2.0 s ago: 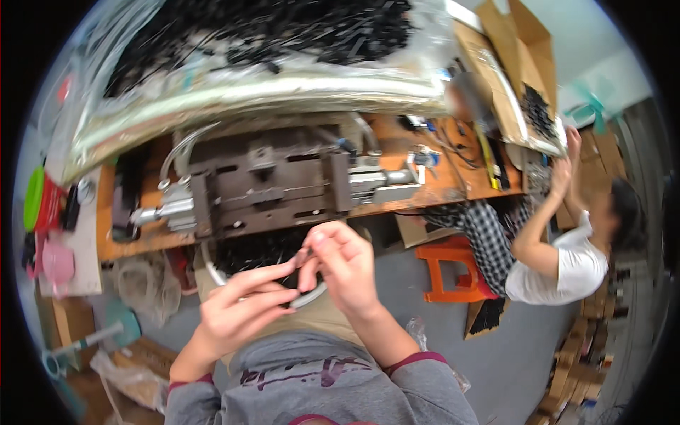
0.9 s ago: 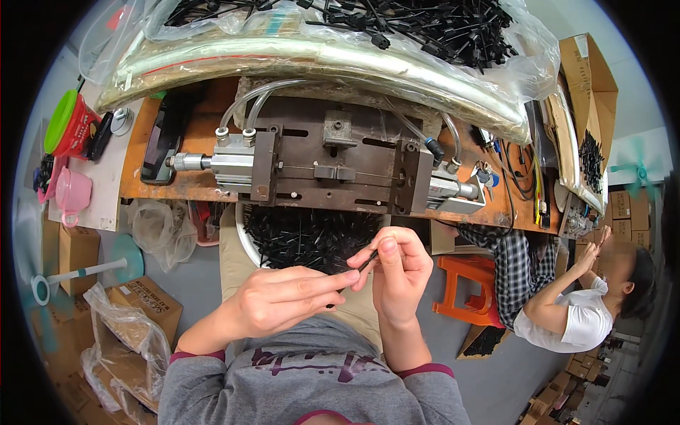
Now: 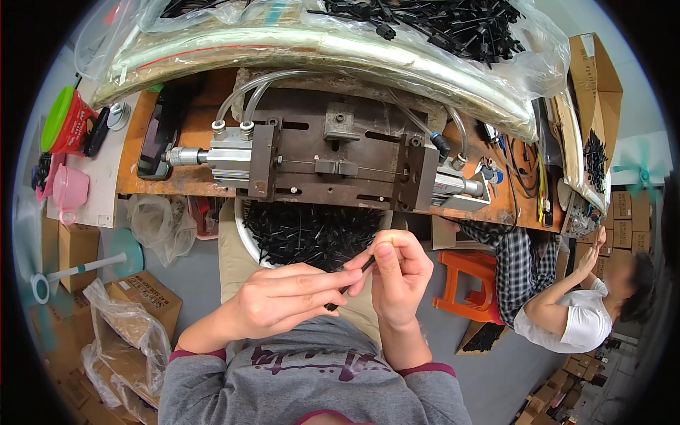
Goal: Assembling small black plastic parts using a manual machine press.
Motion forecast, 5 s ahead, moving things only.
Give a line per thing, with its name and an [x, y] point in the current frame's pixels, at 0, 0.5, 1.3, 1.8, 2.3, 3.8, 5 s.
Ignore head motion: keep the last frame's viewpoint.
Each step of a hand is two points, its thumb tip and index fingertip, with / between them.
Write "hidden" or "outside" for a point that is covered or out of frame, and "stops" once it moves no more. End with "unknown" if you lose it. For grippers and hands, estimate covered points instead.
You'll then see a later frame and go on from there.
black plastic stem part: [354, 278] [358, 262] [340, 163] [341, 158] hidden hidden hidden
bunch of black plastic stem parts: hidden hidden hidden hidden [355, 8] [372, 176] [445, 239]
right hand: [383, 246]/[369, 245] [365, 248]/[353, 248] [374, 243]/[366, 235] [422, 56]/[418, 37] [378, 23]/outside [394, 195]/[391, 180] [413, 219]/[432, 216]

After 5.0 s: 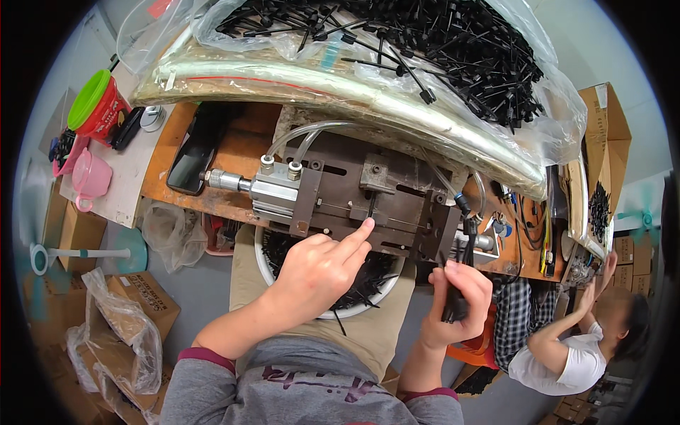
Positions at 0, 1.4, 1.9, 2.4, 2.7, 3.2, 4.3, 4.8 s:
bunch of black plastic stem parts: [458, 289] [437, 271] [457, 270] [449, 299] [400, 292] [440, 301] hidden hidden
black plastic stem part: hidden hidden [368, 221] [372, 208] hidden hidden hidden hidden
black plastic stem part: hidden hidden hidden hidden hidden hidden [440, 272] [401, 249]
left hand: [353, 262]/[359, 248] [357, 274]/[368, 247] [355, 285]/[360, 264] [359, 268]/[363, 248] [378, 312]/[387, 286] [355, 267]/[361, 250] [354, 261]/[361, 250] [354, 261]/[360, 249]
right hand: [432, 269]/[449, 269] [454, 262]/[438, 267] [468, 266]/[466, 261] [428, 276]/[443, 276] [392, 283]/[400, 273] [418, 275]/[434, 274] [398, 291]/[442, 260] [381, 280]/[390, 269]

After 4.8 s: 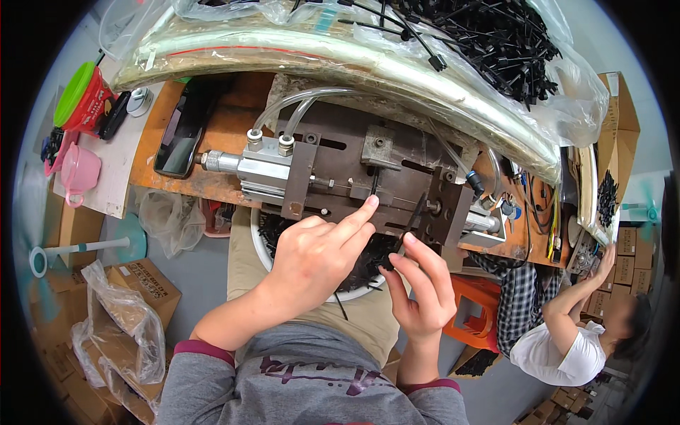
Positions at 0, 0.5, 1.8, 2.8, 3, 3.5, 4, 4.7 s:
black plastic stem part: [407, 232] [375, 185] hidden hidden hidden hidden hidden hidden
bunch of black plastic stem parts: hidden hidden outside [446, 271] [442, 279] [426, 284] [399, 275] [424, 298]
black plastic stem part: hidden hidden hidden [363, 197] [373, 189] [374, 185] hidden hidden
black plastic stem part: hidden hidden hidden hidden hidden hidden [415, 230] [375, 186]
left hand: [355, 243]/[363, 231] [340, 306]/[347, 280] [343, 313]/[348, 301] [350, 267]/[359, 245] [353, 253]/[358, 236] [358, 248]/[363, 232] [381, 291]/[393, 273] [353, 250]/[362, 231]
right hand: [385, 266]/[395, 254] [365, 246]/[368, 232] [405, 13]/[426, 24] [452, 244]/[435, 258] [453, 253]/[434, 264] [440, 253]/[419, 259] [406, 247]/[375, 254] [471, 258]/[421, 276]

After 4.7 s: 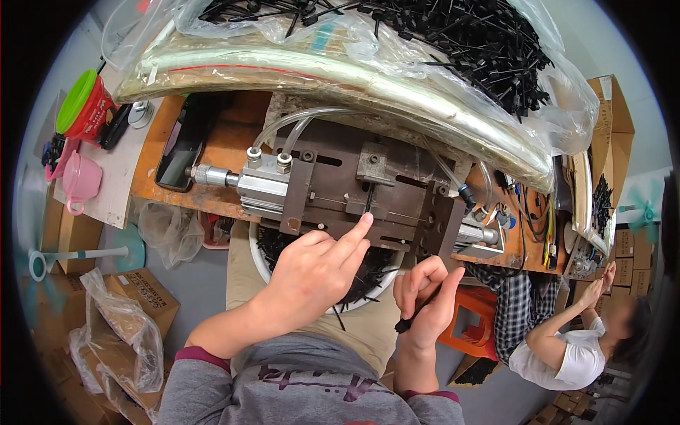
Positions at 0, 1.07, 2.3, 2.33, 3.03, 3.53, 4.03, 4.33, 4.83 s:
black plastic stem part: hidden [373, 236] [367, 209] [366, 209] [369, 196] [366, 190] hidden hidden hidden
bunch of black plastic stem parts: hidden hidden hidden hidden [483, 66] [582, 86] [423, 238] [422, 249] [482, 270]
left hand: [349, 263]/[358, 245] [350, 289]/[363, 276] [347, 274]/[356, 259] [346, 273]/[355, 257] [344, 258]/[353, 246] [344, 254]/[352, 241] [335, 271]/[355, 222] [315, 291]/[337, 267] [327, 275]/[337, 253]
right hand: [464, 268]/[415, 286] [531, 94]/[512, 49] [464, 49]/[462, 3] [473, 51]/[474, 9] [474, 69]/[478, 57] [557, 67]/[550, 63] [449, 242]/[442, 232] [449, 256]/[442, 245] [462, 263]/[460, 249]

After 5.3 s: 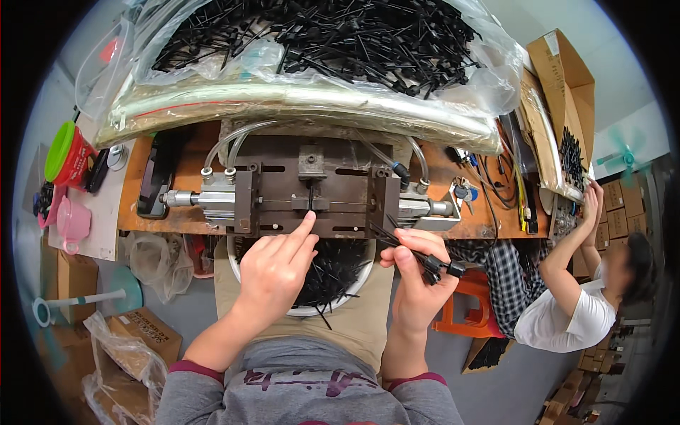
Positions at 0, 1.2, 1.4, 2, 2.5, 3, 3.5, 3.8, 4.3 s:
bunch of black plastic stem parts: [423, 258] [320, 258] [300, 276] [383, 284] [384, 281] [350, 271] hidden hidden hidden
black plastic stem part: hidden hidden hidden [309, 203] [319, 193] hidden hidden hidden hidden
black plastic stem part: hidden hidden hidden hidden hidden hidden [390, 234] [368, 215] [320, 194]
left hand: [310, 255]/[311, 239] [284, 281]/[290, 258] [278, 273]/[283, 247] [308, 262]/[312, 244] [315, 252]/[316, 237] [338, 306]/[343, 273] [315, 252]/[318, 235] [316, 252]/[317, 235] [301, 67]/[308, 46]
right hand: [398, 249]/[403, 238] [327, 254]/[339, 239] [312, 270]/[322, 250] [358, 251]/[368, 238] [361, 256]/[371, 247] [351, 250]/[349, 238] [356, 251]/[383, 229] [348, 251]/[364, 233] [325, 251]/[326, 239]

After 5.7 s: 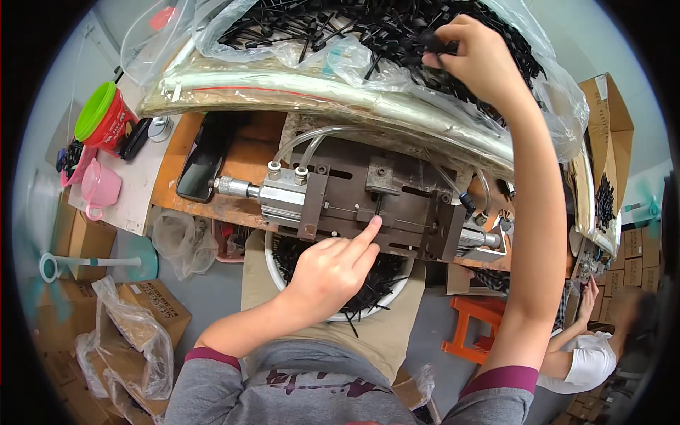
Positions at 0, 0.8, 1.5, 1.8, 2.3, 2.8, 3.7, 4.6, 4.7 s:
bunch of black plastic stem parts: [438, 45] [543, 37] [363, 253] [337, 251] [328, 259] [328, 262] [350, 264] [335, 263] [334, 262]
black plastic stem part: hidden hidden [448, 228] [445, 244] [376, 211] [375, 214] hidden hidden hidden
left hand: [363, 266]/[369, 252] [364, 271]/[368, 257] [377, 277]/[378, 269] [347, 258]/[352, 277] [320, 255]/[337, 288] [321, 254]/[335, 284] [344, 266]/[352, 293] [328, 268]/[341, 286] [326, 266]/[340, 286]
right hand: [433, 57]/[440, 37] [517, 23]/[512, 20] [428, 220]/[419, 210] [439, 259]/[436, 224] [365, 266]/[371, 253] [366, 268]/[370, 249] [356, 312]/[364, 296] [373, 265]/[376, 254] [374, 265]/[377, 254]

